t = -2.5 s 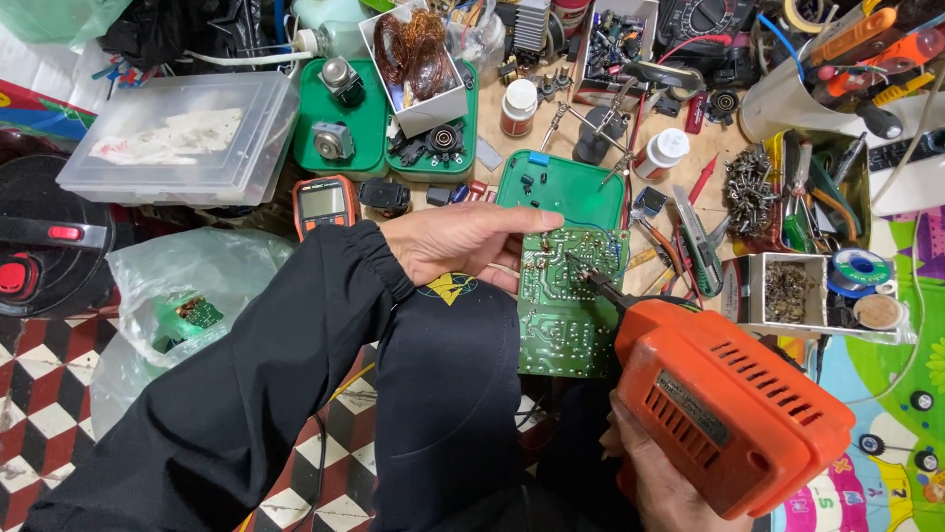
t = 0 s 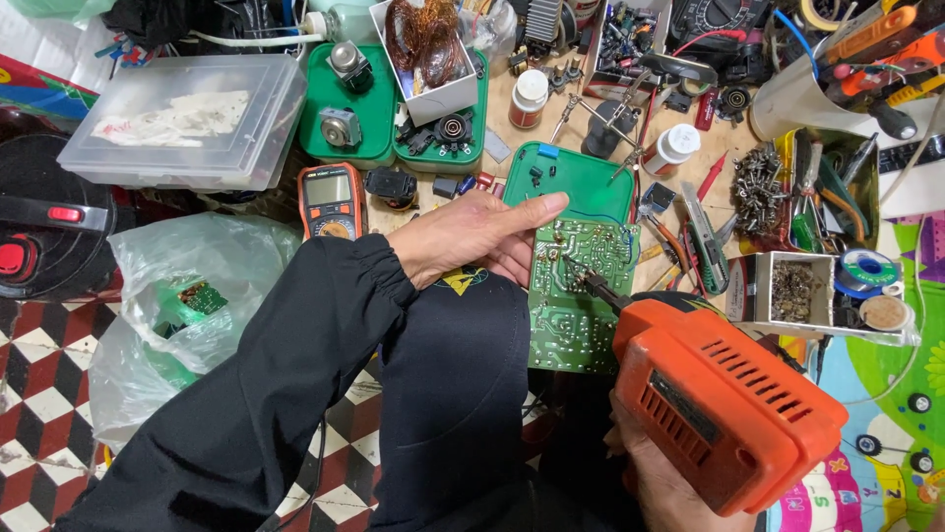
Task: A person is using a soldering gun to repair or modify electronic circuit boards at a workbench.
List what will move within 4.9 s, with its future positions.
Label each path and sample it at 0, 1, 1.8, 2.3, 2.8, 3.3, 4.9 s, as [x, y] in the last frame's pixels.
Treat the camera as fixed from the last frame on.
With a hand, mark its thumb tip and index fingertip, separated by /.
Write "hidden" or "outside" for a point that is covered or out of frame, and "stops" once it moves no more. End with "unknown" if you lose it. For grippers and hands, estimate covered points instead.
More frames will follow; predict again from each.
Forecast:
orange soldering gun: hidden [740, 405] [775, 410] [778, 406] [762, 391] [760, 401] hidden
left hand: [560, 202]/[545, 265] [545, 261]/[569, 260] [514, 201]/[516, 204] [532, 191]/[534, 191] [558, 243]/[582, 248] [574, 247]/[582, 251] [585, 254]/[608, 253]

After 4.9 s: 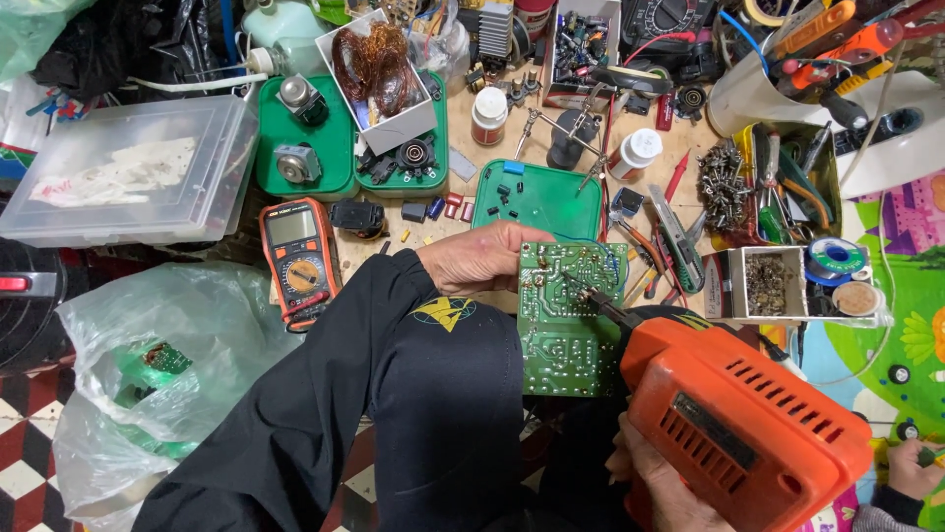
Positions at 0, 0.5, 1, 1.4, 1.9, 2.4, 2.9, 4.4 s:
orange soldering gun: hidden [792, 430] [803, 420] [787, 412] [796, 417] [837, 379] [776, 450] [770, 319]
green circuit board: [570, 319] [571, 321] [558, 320] [556, 321] [553, 319] [576, 398] [571, 462] [560, 337]
left hand: [552, 272]/[576, 267] [549, 275]/[572, 273] [527, 228]/[518, 245] [557, 273]/[513, 290] [556, 275]/[544, 267] [564, 413]/[572, 379] [539, 518]/[564, 483] [556, 323]/[528, 289]

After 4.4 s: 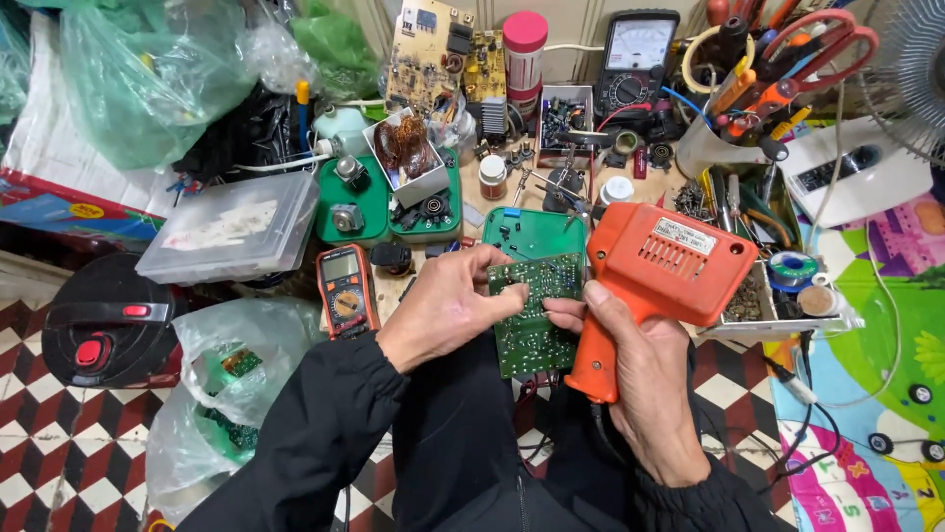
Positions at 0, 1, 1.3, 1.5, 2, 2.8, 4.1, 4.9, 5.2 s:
orange soldering gun: [664, 269] [660, 262] [660, 260] [659, 259] [661, 264] [732, 367] [723, 382] [655, 222] [661, 220]
green circuit board: [537, 315] [538, 307] [540, 302] [540, 299] [542, 302] [537, 312] [532, 304] [540, 270] [542, 261]
left hand: [524, 291]/[509, 277] [525, 273]/[499, 274] [527, 272]/[479, 279] [525, 270]/[483, 283] [515, 274]/[500, 270] [512, 273]/[517, 248] [521, 276]/[516, 257] [504, 297]/[514, 272] [517, 298]/[514, 259]
right hand: [594, 285]/[589, 271] [596, 276]/[584, 260] [595, 275]/[587, 261] [594, 274]/[593, 252] [594, 277]/[589, 259] [638, 368]/[640, 341] [624, 383]/[616, 357] [583, 245]/[580, 229] [585, 250]/[586, 229]

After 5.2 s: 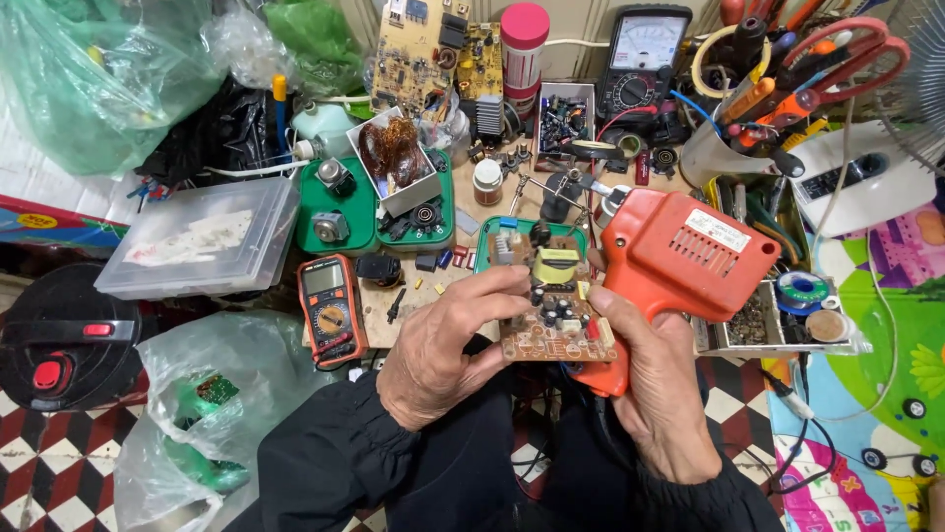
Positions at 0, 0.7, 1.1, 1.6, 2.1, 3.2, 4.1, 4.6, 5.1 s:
orange soldering gun: [684, 259] [694, 266] [667, 258] [687, 262] [667, 249] [638, 226] stops
green circuit board: [551, 300] [570, 314] [556, 300] [550, 275] [519, 240] [499, 269] stops
left hand: [522, 340]/[521, 305] [547, 360]/[558, 335] [519, 325]/[535, 301] [527, 301]/[527, 263] [469, 254]/[432, 231] [461, 284]/[421, 289] [460, 282]/[429, 296] [452, 283]/[455, 292] [453, 282]/[453, 293]
right hand: [598, 289]/[597, 260] [610, 312]/[611, 263] [606, 289]/[598, 267] [621, 275]/[615, 243] [576, 279]/[587, 284] [562, 271]/[576, 265] [565, 269]/[577, 256] stops

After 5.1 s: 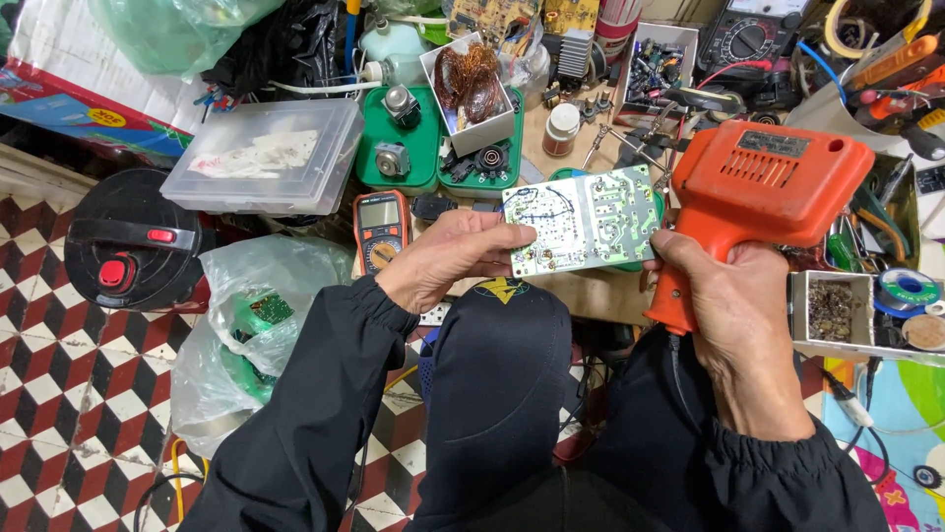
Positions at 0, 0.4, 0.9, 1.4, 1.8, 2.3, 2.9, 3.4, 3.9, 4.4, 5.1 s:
orange soldering gun: [765, 188] [767, 189] [763, 186] [783, 199] [916, 335] [831, 435] [850, 455] [869, 433] [844, 457] [908, 461] [916, 413]
green circuit board: [582, 222] [582, 221] [578, 221] [597, 203] [596, 237] [612, 306] [616, 324] [613, 321] [623, 323] stops
left hand: [533, 230]/[530, 242] [516, 219]/[533, 231] [535, 233]/[529, 242] [537, 205]/[522, 169] [559, 196]/[527, 226] [604, 249]/[551, 266] [616, 263]/[562, 278] [614, 263]/[563, 269] [621, 258]/[560, 255] [630, 278]/[644, 253] [652, 339]/[647, 313]
right hand: [658, 229]/[675, 218] [660, 229]/[677, 212] [657, 228]/[678, 210] [671, 237]/[698, 211] [767, 332]/[766, 329] [696, 418]/[683, 421] [702, 426]/[692, 418] [728, 408]/[715, 400] [701, 430]/[687, 429] [790, 438]/[777, 413] [795, 432]/[810, 416]

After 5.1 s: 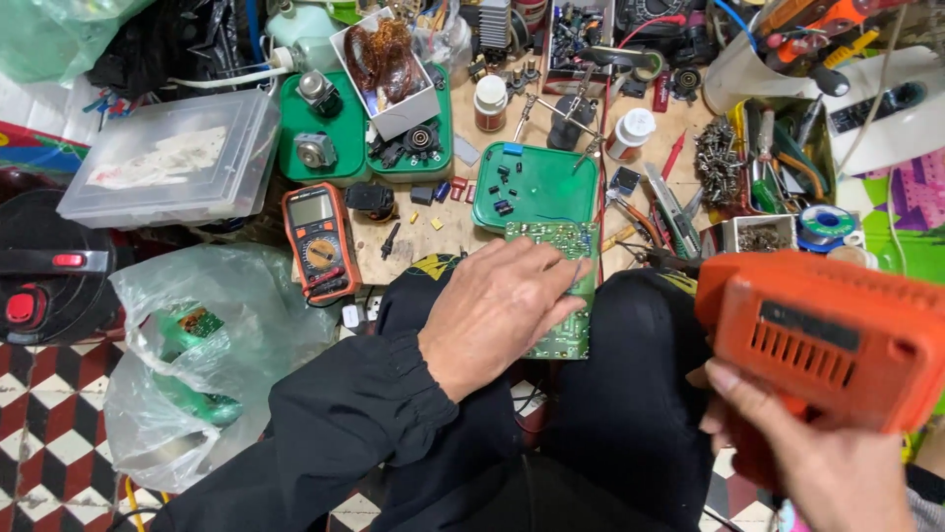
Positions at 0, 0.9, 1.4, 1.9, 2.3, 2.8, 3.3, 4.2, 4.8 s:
orange soldering gun: [820, 340] [781, 266] [773, 260] [767, 263] [770, 265] [767, 268] [771, 266] [766, 262] [759, 266]
left hand: [578, 302]/[571, 278] [552, 256]/[525, 268] [554, 256]/[533, 263] [553, 255]/[532, 262] [553, 256]/[532, 263] [550, 253]/[532, 262] [572, 233]/[568, 235] [568, 216]/[559, 221] [553, 252]/[544, 256]
right hand: [717, 375]/[731, 357] [720, 323]/[718, 339] [714, 321]/[719, 336] [707, 323]/[719, 353] [708, 323]/[718, 353] [706, 325]/[717, 359] [703, 312]/[700, 355] [702, 314]/[707, 355] [697, 319]/[704, 358]

